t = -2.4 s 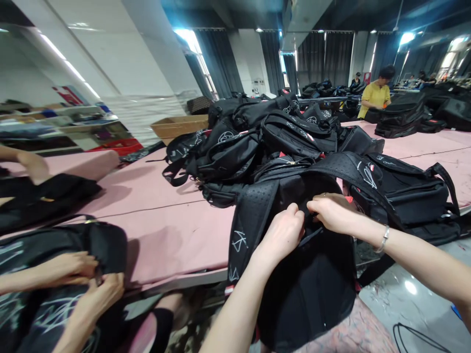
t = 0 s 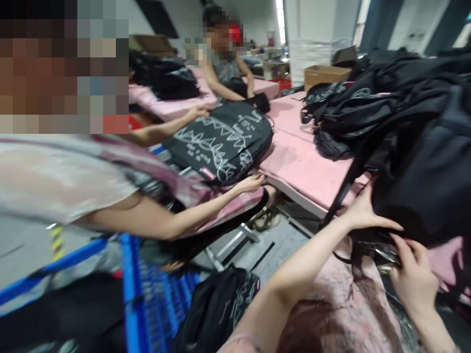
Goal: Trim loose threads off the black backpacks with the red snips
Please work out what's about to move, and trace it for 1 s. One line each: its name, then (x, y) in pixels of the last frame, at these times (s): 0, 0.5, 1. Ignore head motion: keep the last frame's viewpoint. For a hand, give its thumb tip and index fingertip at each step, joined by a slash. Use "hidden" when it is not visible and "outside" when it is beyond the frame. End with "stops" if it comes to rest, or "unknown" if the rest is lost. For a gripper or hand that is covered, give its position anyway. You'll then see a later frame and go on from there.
black backpack with white scribble print: (425, 178) (411, 168) (431, 163)
left hand: (400, 229)/(378, 174) (398, 201)/(376, 180) (395, 196)/(378, 176)
right hand: (401, 260)/(397, 236) (396, 238)/(387, 228) (396, 251)/(381, 227)

